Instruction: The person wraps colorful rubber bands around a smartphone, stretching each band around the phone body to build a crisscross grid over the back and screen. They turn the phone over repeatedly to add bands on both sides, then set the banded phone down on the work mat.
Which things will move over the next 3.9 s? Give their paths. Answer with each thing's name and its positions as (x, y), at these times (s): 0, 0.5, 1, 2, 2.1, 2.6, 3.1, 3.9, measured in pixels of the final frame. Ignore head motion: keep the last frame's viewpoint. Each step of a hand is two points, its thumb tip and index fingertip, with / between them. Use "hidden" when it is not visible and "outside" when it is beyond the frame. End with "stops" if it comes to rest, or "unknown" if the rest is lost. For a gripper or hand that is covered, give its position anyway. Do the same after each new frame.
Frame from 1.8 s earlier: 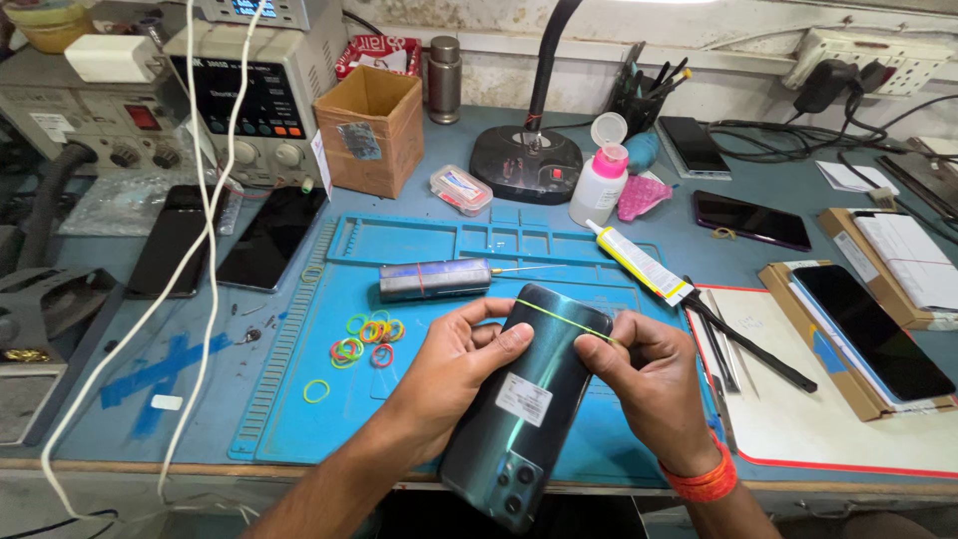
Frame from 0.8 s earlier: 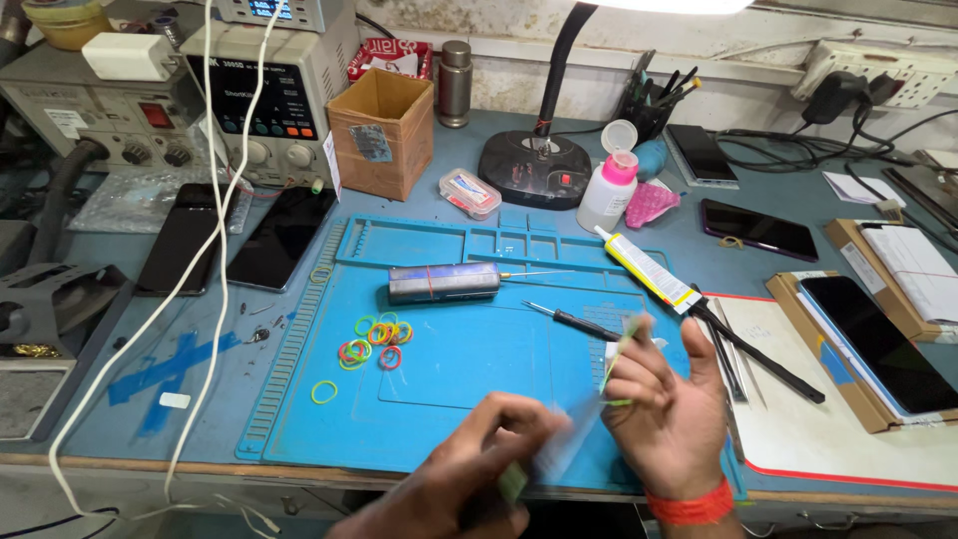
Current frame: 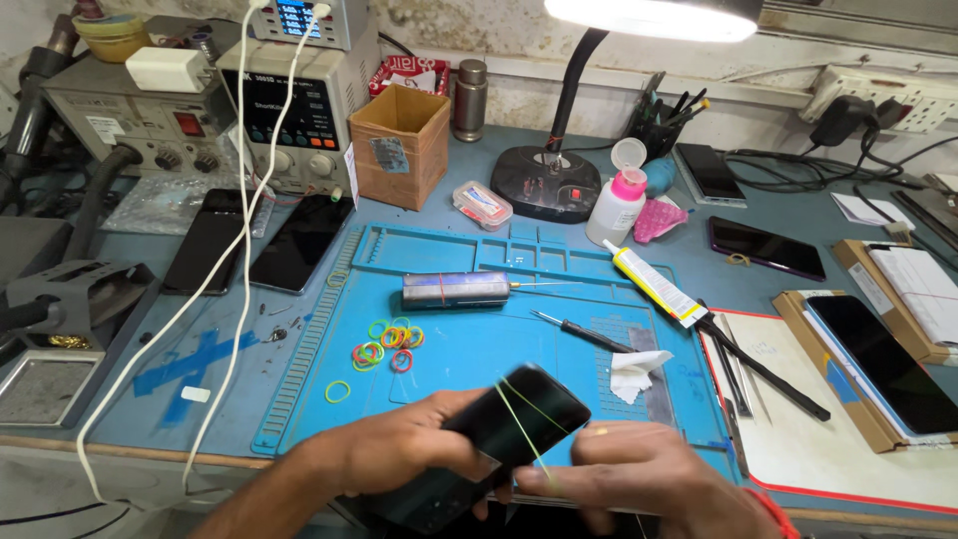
dark teal smartphone with white sticker: (486, 446) (537, 487) (492, 425) (514, 394) (516, 393) (498, 389) (496, 389) (483, 397)
green rubber band: (528, 421) (569, 470) (547, 427) (574, 369) (575, 368) (555, 353) (556, 352) (414, 440)
left hand: (484, 472)/(531, 446) (525, 529)/(594, 469) (484, 457)/(538, 390) (517, 424)/(541, 330) (515, 427)/(542, 329) (533, 424)/(512, 316) (534, 426)/(505, 308) (439, 417)/(451, 369)
right hand: (584, 535)/(538, 476) (635, 379)/(635, 413) (548, 473)/(533, 385) (587, 411)/(615, 349) (590, 407)/(621, 348) (582, 401)/(590, 356) (589, 392)/(597, 333) (535, 362)/(525, 316)

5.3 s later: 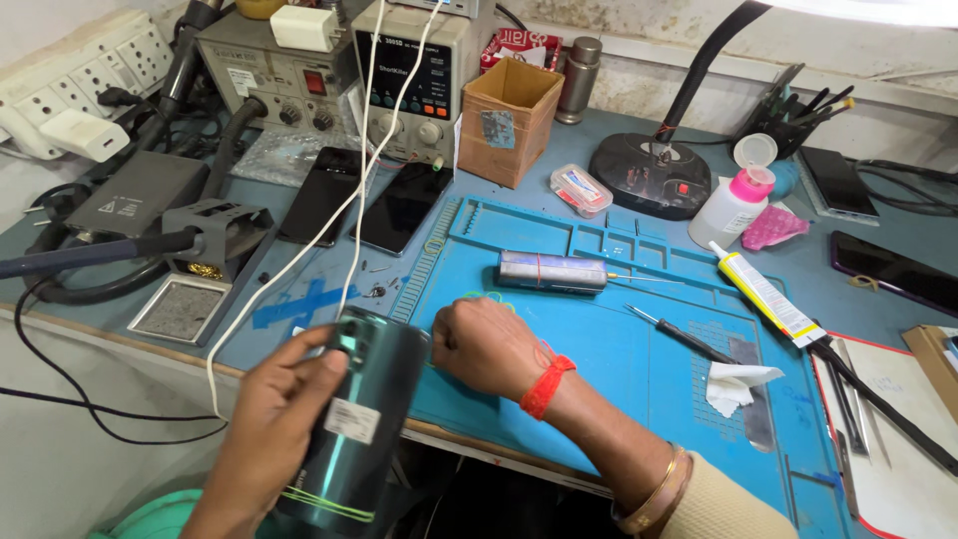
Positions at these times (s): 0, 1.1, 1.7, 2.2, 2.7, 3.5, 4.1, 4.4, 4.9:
dark teal smartphone with white sticker: (350, 425) (482, 417) (531, 455) (541, 433) (545, 419) (533, 411) (553, 358) (547, 348) (535, 380)
green rubber band: (328, 505) (447, 491) hidden hidden hidden (447, 366) (472, 405) (485, 425) (507, 459)
yellow rubber band: hidden (529, 344) (568, 372) (604, 426) (562, 427) (604, 424) (620, 342) (600, 332) (574, 303)
left hand: (339, 356)/(352, 333) (488, 349)/(498, 326) (517, 410)/(573, 400) (537, 491)/(619, 411) (531, 461)/(584, 428) (540, 450)/(606, 393) (561, 380)/(597, 309) (557, 380)/(583, 295) (555, 375)/(592, 333)
right hand: (441, 349)/(450, 348) (565, 383)/(578, 388) (669, 368)/(666, 402) (664, 408)/(608, 321) (608, 536)/(576, 501) (629, 434)/(602, 349) (611, 389)/(629, 351) (623, 374)/(641, 319) (607, 334)/(618, 297)

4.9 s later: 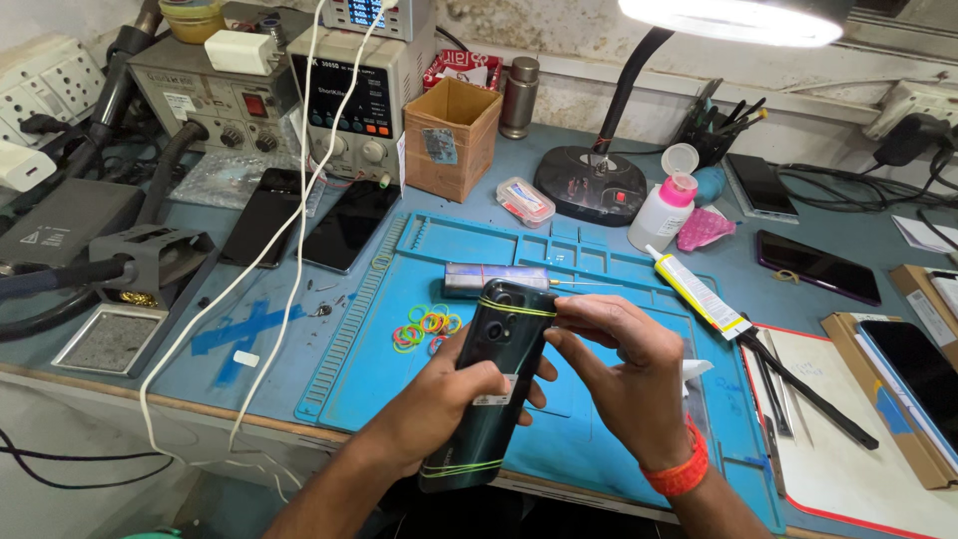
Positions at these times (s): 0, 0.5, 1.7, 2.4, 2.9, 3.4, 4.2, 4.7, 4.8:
dark teal smartphone with white sticker: (486, 386) (490, 398) (485, 437) (363, 323) (355, 321) (367, 326) (381, 334) (466, 370) (477, 380)
green rubber band: (461, 467) (464, 480) (456, 511) (378, 389) (368, 392) (373, 404) (377, 415) (439, 460) (445, 469)
yellow rubber band: (516, 308) (520, 317) (515, 344) (338, 245) (338, 238) (361, 238) (384, 246) (489, 282) (506, 292)
yellow rubber band: hidden hidden hidden hidden hidden (482, 313) (520, 312) (557, 309) (566, 309)
small bunch of yellow, green and pale rubber bands: hidden hidden hidden hidden hidden (476, 323) (515, 327) stops
left hand: (505, 380)/(540, 337) (502, 383)/(537, 341) (512, 413)/(526, 360) (339, 274)/(410, 271) (354, 326)/(386, 294) (369, 342)/(401, 309) (377, 347)/(435, 329) (443, 388)/(525, 373) (451, 398)/(538, 402)
right hand: (553, 337)/(561, 301) (543, 339)/(559, 297) (524, 349)/(518, 331) (519, 318)/(514, 295) (458, 327)/(464, 314) (500, 316)/(499, 321) (532, 313)/(531, 321) (537, 317)/(516, 326) (552, 322)/(522, 335)

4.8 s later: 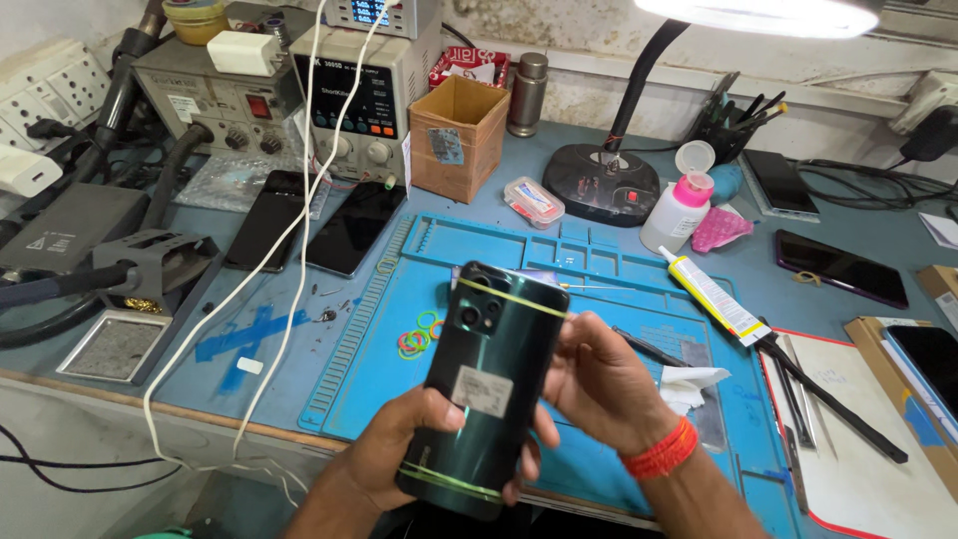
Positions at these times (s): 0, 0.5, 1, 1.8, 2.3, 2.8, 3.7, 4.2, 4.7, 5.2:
dark teal smartphone with white sticker: (484, 389) (505, 394) (486, 384) (532, 408) (545, 416) (539, 427) (555, 392) (571, 349) (566, 336) (537, 371)
green rubber band: (451, 482) (446, 472) (448, 474) hidden hidden (487, 508) hidden hidden hidden (517, 460)
yellow rubber band: (513, 298) (550, 347) (526, 300) (612, 396) (618, 392) (581, 365) (625, 360) (624, 305) (605, 281) (559, 275)
yellow rubber band: (575, 314) (631, 311) (527, 372) (556, 390) (537, 447) (565, 415) (583, 385) (597, 341) (572, 331) (548, 322)
left hand: (456, 408)/(546, 411) (481, 447)/(506, 393) (474, 403)/(521, 375) (496, 464)/(572, 375) (523, 464)/(581, 397) (512, 491)/(572, 448) (542, 431)/(578, 339) (581, 391)/(577, 296) (573, 371)/(575, 284) (537, 372)/(544, 300)
right hand: (561, 328)/(530, 342) (835, 338)/(720, 281) (601, 399)/(603, 421) (696, 414)/(575, 325) (569, 531)/(502, 496) (666, 392)/(635, 417) (617, 443)/(622, 369) (623, 373)/(647, 301) (626, 386)/(678, 333) (597, 350)/(607, 320)

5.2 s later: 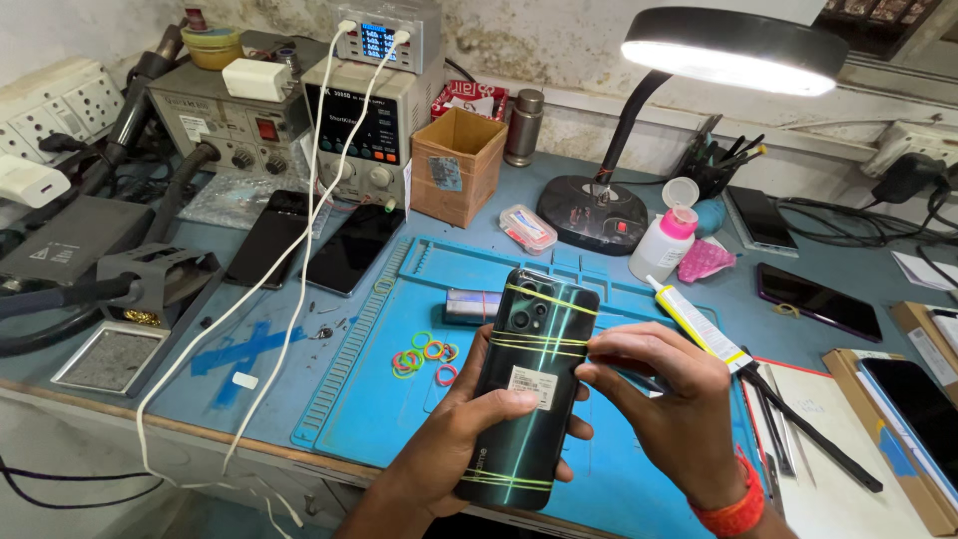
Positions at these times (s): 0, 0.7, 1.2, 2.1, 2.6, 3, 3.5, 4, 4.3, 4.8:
dark teal smartphone with white sticker: (527, 392) (546, 374) (545, 368) (497, 354) (480, 413) (321, 350) (353, 353) (362, 377) (392, 386) (450, 399)
green rubber band: (506, 481) (532, 464) (537, 448) (545, 422) (556, 355) (326, 271) (355, 271) (356, 293) (401, 300) (468, 309)
yellow rubber band: (551, 299) (573, 307) (570, 313) (457, 283) (398, 466) (317, 429) (352, 433) (367, 462) (387, 473) (431, 490)
yellow rubber band: (539, 344) (557, 352) (543, 364) (482, 323) (447, 435) (318, 380) (353, 383) (364, 411) (390, 419) (442, 437)
green rubber band: hidden hidden hidden hidden hidden (425, 338) (426, 342) (450, 333) (466, 326) (516, 326)
left hand: (528, 393)/(536, 323) (552, 399)/(532, 341) (557, 400)/(530, 359) (480, 351)/(454, 303) (350, 351)/(483, 371) (273, 345)/(351, 328) (302, 348)/(379, 330) (327, 355)/(403, 349) (375, 375)/(452, 369) (421, 401)/(499, 379)
right hand: (585, 374)/(596, 344) (567, 385)/(580, 341) (552, 381)/(565, 363) (521, 449)/(513, 364) (529, 393)/(531, 395) (466, 324)/(470, 323) (437, 348)/(451, 345) (434, 332)/(443, 334) (475, 317)/(476, 327) (508, 359)/(509, 359)

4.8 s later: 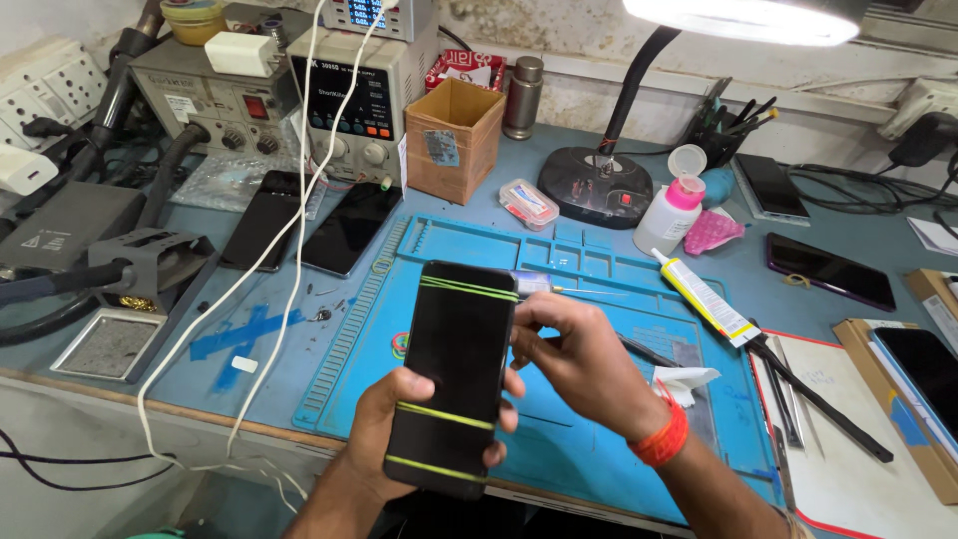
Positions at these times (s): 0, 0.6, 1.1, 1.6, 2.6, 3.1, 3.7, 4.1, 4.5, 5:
dark teal smartphone with white sticker: (452, 379) (443, 414) (454, 386) (531, 448) (499, 420) (535, 470) (539, 414) (561, 393) (575, 388) (533, 389)
green rubber band: (469, 287) (466, 334) (485, 298) (608, 445) (555, 353) (594, 475) (610, 408) (621, 363) (637, 355) (568, 317)
yellow rubber band: (436, 469) (409, 511) (425, 480) (431, 487) (444, 502) hidden hidden hidden hidden (500, 474)
yellow rubber band: (445, 416) (435, 468) (445, 428) (456, 440) (478, 465) (454, 469) hidden hidden hidden (527, 424)
green rubber band: (518, 304) (613, 329) (500, 386) (525, 460) (530, 415) (524, 474) (554, 415) (584, 396) (602, 386) (552, 358)
left hand: (423, 381)/(501, 358) (410, 439)/(495, 415) (442, 391)/(502, 360) (494, 500)/(579, 399) (478, 448)/(535, 423) (483, 518)/(573, 431) (520, 461)/(565, 374) (556, 441)/(573, 344) (577, 435)/(587, 336) (536, 421)/(569, 369)
right hand: (511, 337)/(511, 337) (832, 279)/(765, 300) (577, 437)/(582, 458) (682, 368)/(597, 302) (602, 498)/(591, 470) (654, 382)/(629, 393) (620, 484)/(607, 386) (623, 436)/(638, 372) (646, 412)/(661, 363) (640, 359)/(639, 334)

